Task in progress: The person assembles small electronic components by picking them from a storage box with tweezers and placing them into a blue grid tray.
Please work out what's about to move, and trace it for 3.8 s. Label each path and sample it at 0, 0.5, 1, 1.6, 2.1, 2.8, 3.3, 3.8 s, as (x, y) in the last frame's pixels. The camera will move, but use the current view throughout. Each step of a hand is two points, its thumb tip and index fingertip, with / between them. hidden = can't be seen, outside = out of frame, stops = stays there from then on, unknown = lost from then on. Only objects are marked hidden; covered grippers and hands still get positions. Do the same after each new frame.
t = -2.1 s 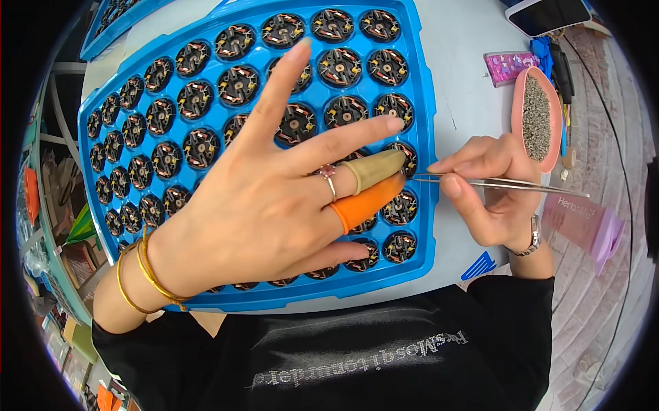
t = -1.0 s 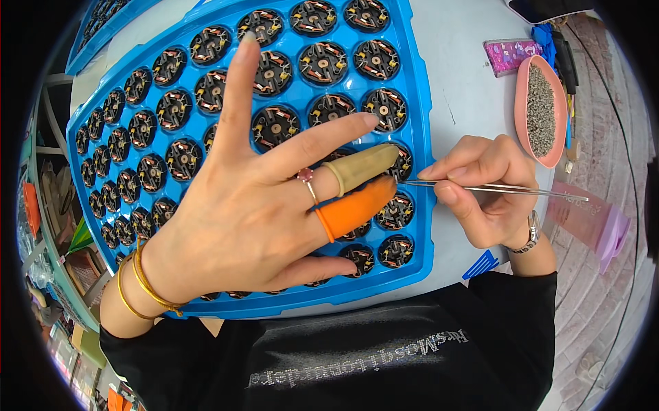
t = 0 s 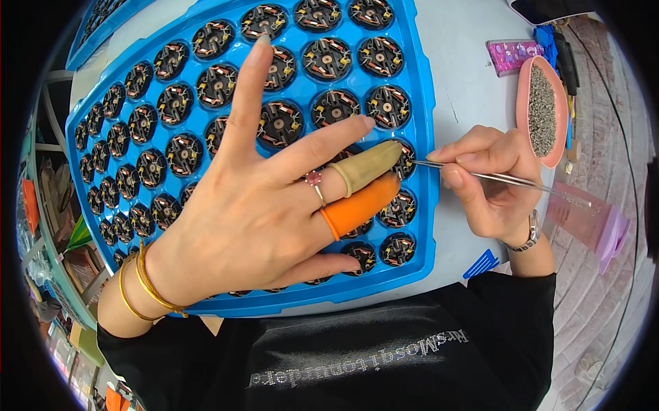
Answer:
metal tweezers: (492, 177) (492, 143) (461, 280) (504, 158) (512, 148) (512, 129) (501, 139) (501, 157)
left hand: (354, 268)/(371, 190) (351, 270)/(374, 191) (353, 270)/(371, 194) (356, 270)/(376, 189) (359, 284)/(370, 185) (361, 238)/(367, 134) (367, 239)/(373, 134) (352, 238)/(374, 136)
right hand: (439, 171)/(458, 166) (450, 161)/(466, 148) (418, 216)/(440, 226) (450, 170)/(464, 157) (458, 157)/(479, 147) (443, 122)/(465, 113) (436, 138)/(453, 124) (437, 150)/(462, 141)

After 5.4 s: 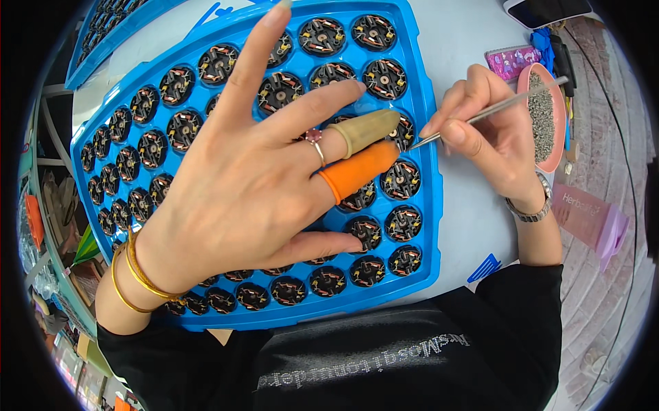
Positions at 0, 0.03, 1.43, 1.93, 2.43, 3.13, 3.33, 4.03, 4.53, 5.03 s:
metal tweezers: (487, 112) (484, 119) (502, 133) (510, 88) (505, 94) (506, 91) (503, 87) (479, 51) (479, 55) (482, 200)
left hand: (370, 254)/(376, 161) (369, 254)/(375, 161) (361, 256)/(369, 157) (356, 214)/(356, 117) (362, 177)/(365, 92) (363, 198)/(372, 103) (365, 197)/(373, 103) (366, 199)/(371, 105) (365, 202)/(368, 106) (365, 198)/(362, 105)
right hand: (444, 134)/(455, 126) (442, 137)/(455, 130) (438, 140)/(453, 125) (450, 90)/(466, 83) (447, 93)/(463, 81) (444, 86)/(458, 79) (442, 82)/(455, 75) (439, 61)/(448, 65) (442, 72)/(442, 67) (417, 137)/(437, 141)

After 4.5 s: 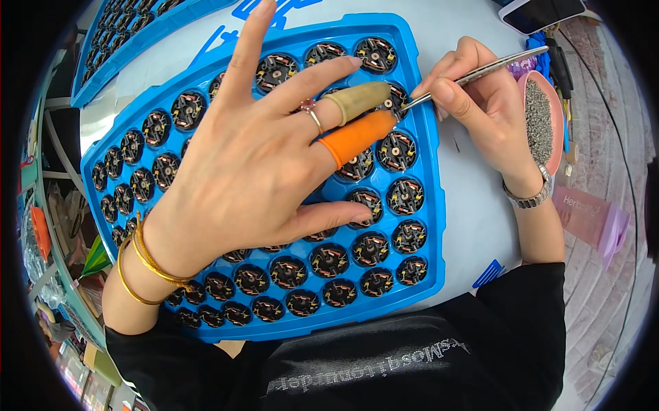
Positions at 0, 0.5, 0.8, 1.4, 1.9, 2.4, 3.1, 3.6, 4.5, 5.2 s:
metal tweezers: (475, 74) (481, 213) (487, 120) (494, 93) (482, 95) (484, 95) (487, 101) (484, 87) (468, 218) (498, 154)
left hand: (372, 218)/(372, 128) (371, 215)/(366, 127) (362, 214)/(366, 126) (361, 217)/(367, 124) (359, 216)/(365, 122) (358, 217)/(363, 122) (367, 237)/(376, 119) (363, 236)/(376, 118) (357, 254)/(362, 171) (354, 262)/(360, 174)
right hand: (440, 93)/(440, 87) (419, 155)/(438, 159) (438, 124)/(454, 112) (435, 99)/(449, 97) (430, 109)/(444, 102) (426, 110)/(437, 98) (430, 108)/(451, 96) (428, 101)/(444, 96) (425, 175)/(444, 178) (439, 148)/(454, 137)

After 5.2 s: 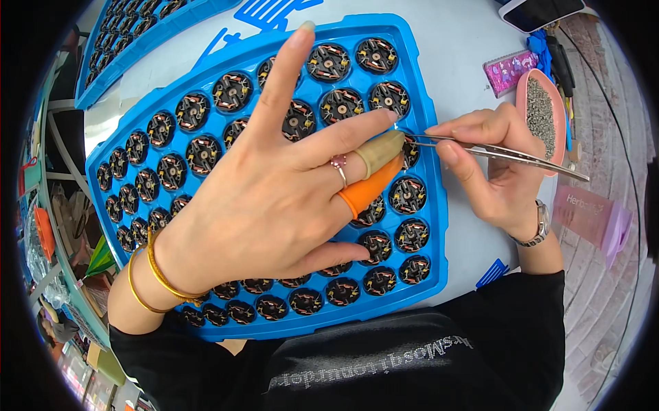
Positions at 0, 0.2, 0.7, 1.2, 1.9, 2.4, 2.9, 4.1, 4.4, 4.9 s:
metal tweezers: (498, 153) (502, 160) (496, 124) (505, 139) (497, 112) (511, 153) (508, 70) (478, 56) (489, 53) (487, 50)
left hand: (356, 260)/(361, 173) (358, 260)/(369, 172) (361, 264)/(370, 170) (364, 267)/(373, 170) (381, 269)/(383, 165) (362, 225)/(372, 167) (357, 148)/(340, 69) (376, 152)/(371, 75) (378, 156)/(367, 77) (374, 167)/(370, 79)
right hand: (440, 147)/(454, 136) (437, 153)/(450, 140) (442, 132)/(458, 127) (445, 144)/(461, 133) (444, 127)/(456, 120) (455, 161)/(474, 143) (454, 76)/(464, 72) (424, 63)/(437, 61) (430, 54)/(439, 51) (425, 50)/(432, 45)

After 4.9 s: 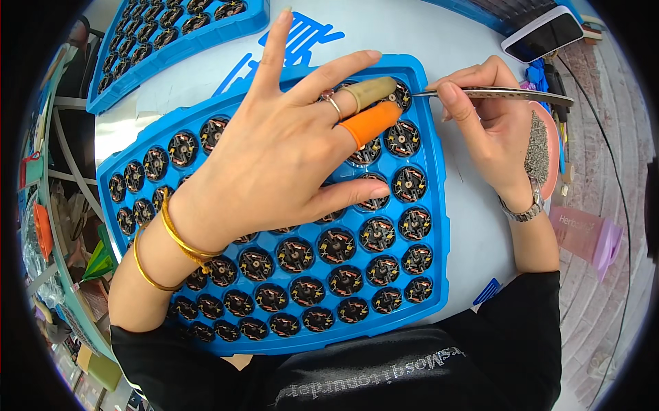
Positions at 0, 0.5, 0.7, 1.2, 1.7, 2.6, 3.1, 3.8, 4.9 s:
metal tweezers: (493, 92) (474, 72) (466, 65) (477, 77) (483, 83) (485, 78) (478, 73) (463, 69) (450, 66)
left hand: (390, 198)/(388, 116) (385, 197)/(381, 116) (388, 196)/(384, 109) (385, 198)/(387, 108) (383, 199)/(385, 107) (373, 204)/(380, 108) (362, 192)/(375, 104) (324, 171)/(331, 111) (335, 199)/(337, 119)
right hand: (439, 91)/(444, 86) (441, 74)/(439, 77) (435, 73)/(436, 76) (435, 94)/(444, 89) (432, 91)/(446, 87) (436, 86)/(445, 85) (422, 83)/(435, 83) (405, 85)/(418, 80) (397, 81)/(410, 79)

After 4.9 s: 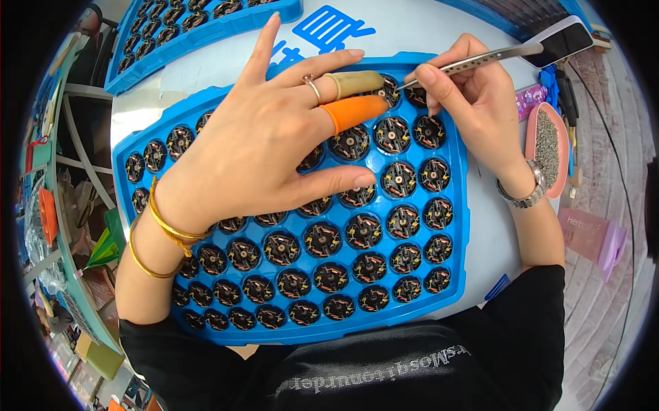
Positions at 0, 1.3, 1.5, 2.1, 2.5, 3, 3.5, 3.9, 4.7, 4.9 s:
metal tweezers: (470, 64) (476, 70) (472, 69) (467, 64) (484, 95) (488, 119) (486, 116) (477, 111) (487, 130) (478, 178)
left hand: (360, 183)/(365, 107) (355, 185)/(364, 104) (355, 184)/(364, 103) (354, 186)/(359, 102) (356, 194)/(358, 113) (365, 217)/(371, 150) (370, 234)/(374, 153) (380, 235)/(386, 152) (380, 232)/(382, 150) (380, 233)/(380, 151)
right hand: (422, 75)/(433, 74) (431, 83)/(437, 80) (421, 86)/(430, 84) (416, 84)/(425, 80) (441, 110)/(447, 109) (432, 128)/(446, 122) (434, 123)/(442, 119) (434, 122)/(440, 120) (428, 144)/(443, 138) (421, 165)/(437, 166)

